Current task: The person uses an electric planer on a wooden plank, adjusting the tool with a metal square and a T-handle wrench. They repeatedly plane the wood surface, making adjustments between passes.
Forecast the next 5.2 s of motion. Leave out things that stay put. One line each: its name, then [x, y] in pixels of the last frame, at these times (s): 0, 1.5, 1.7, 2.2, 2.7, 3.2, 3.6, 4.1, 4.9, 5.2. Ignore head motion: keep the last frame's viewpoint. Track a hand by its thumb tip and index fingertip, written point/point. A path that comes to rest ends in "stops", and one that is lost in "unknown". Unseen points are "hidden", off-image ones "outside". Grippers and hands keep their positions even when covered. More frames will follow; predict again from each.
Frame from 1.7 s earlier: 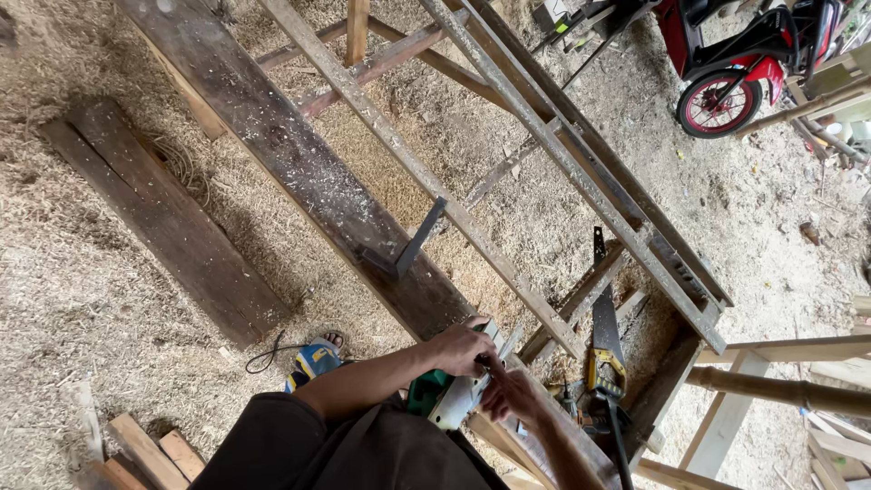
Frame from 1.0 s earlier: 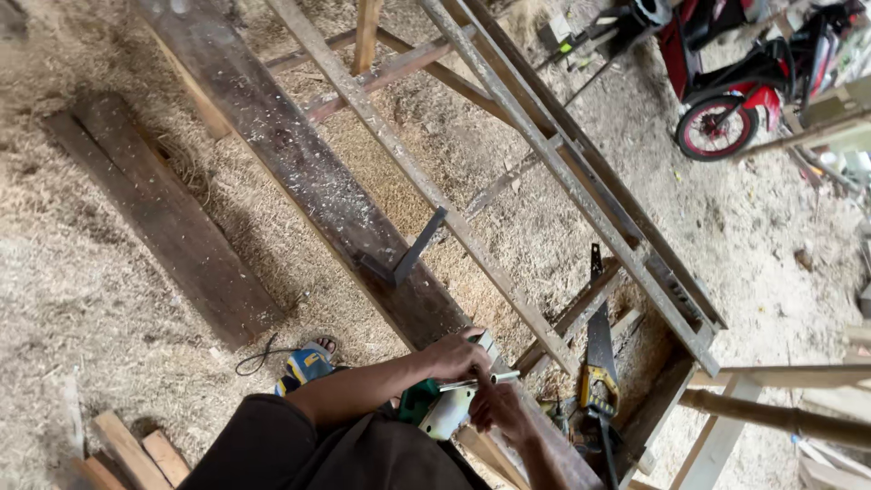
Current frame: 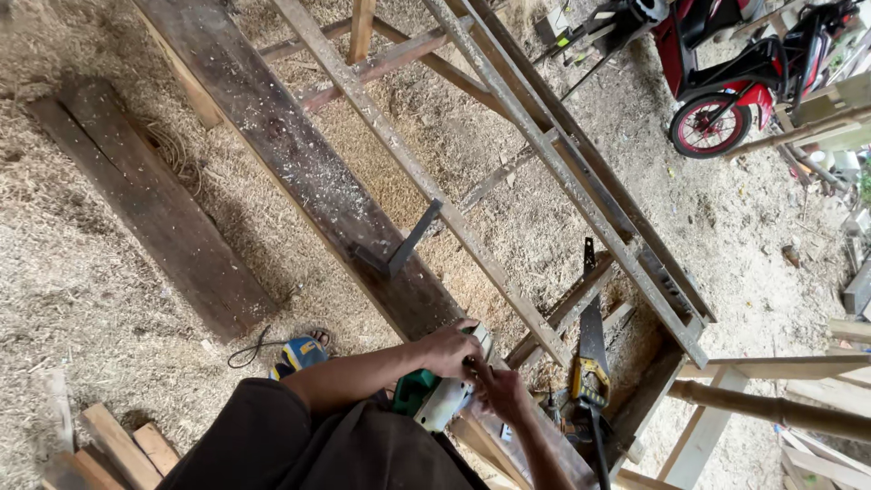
left hand: [474, 380]/[473, 377] [473, 376]/[476, 373] [474, 382]/[478, 374] [469, 384]/[469, 374] [468, 375]/[475, 369] [469, 381]/[475, 375] [462, 374]/[474, 375] [470, 386]/[476, 378] [464, 379]/[471, 372] [460, 363]/[478, 368]
right hand: [481, 368]/[473, 383] [485, 377]/[494, 372] [485, 367]/[485, 387] [479, 375]/[482, 385] [478, 381]/[487, 371] [490, 374]/[495, 369] [479, 370]/[479, 382] [472, 380]/[487, 377] [474, 369]/[467, 395] [490, 379]/[497, 362]

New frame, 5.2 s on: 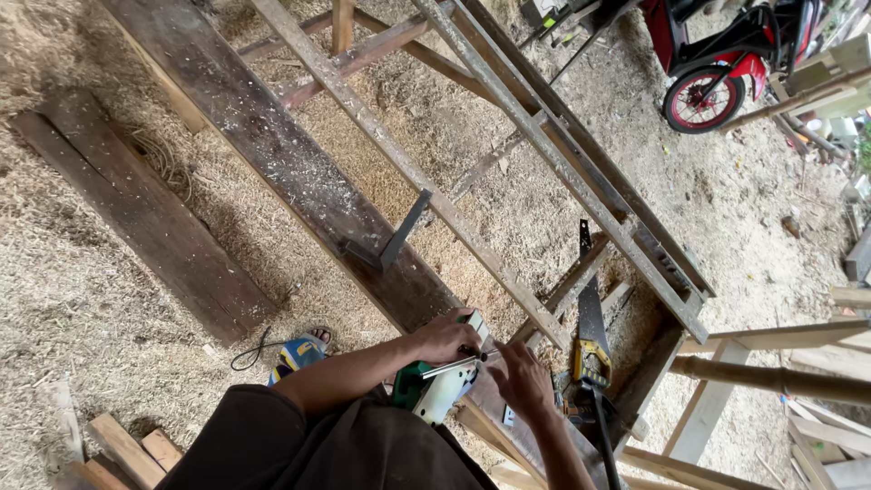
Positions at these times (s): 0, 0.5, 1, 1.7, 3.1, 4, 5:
left hand: [459, 351]/[477, 355] [470, 356]/[481, 357] [471, 363]/[476, 361] [469, 366]/[478, 363] [464, 372]/[468, 363] [470, 374]/[474, 360] [457, 341]/[444, 327]
right hand: [490, 365]/[496, 348] [484, 366]/[491, 353] [489, 369]/[493, 351] [492, 358]/[488, 354] [475, 355]/[477, 379] [484, 348]/[474, 367] [480, 370]/[453, 361]

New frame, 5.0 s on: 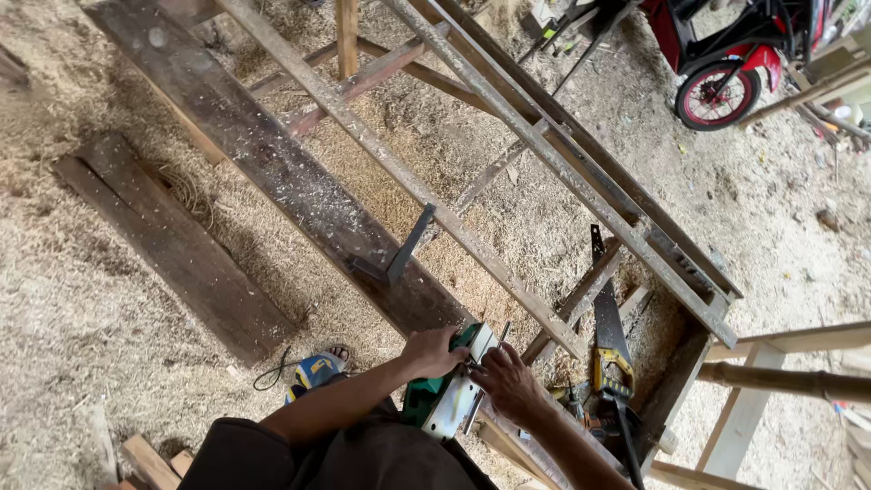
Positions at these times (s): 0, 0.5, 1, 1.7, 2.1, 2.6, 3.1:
metal T-handle wrench: [486, 373] [494, 364] [501, 370] [471, 367] [468, 359] [475, 359] [482, 368]
left hand: [467, 353]/[454, 340] [473, 358]/[462, 337] [467, 367]/[462, 337] [469, 371]/[465, 339] [469, 365]/[457, 353] [470, 362]/[459, 329] [462, 370]/[457, 333]
right hand: [493, 383]/[466, 374] [502, 372]/[496, 362] [495, 380]/[496, 373] [482, 376]/[478, 373] [475, 367]/[470, 369] [485, 369]/[486, 368] [485, 376]/[486, 370]

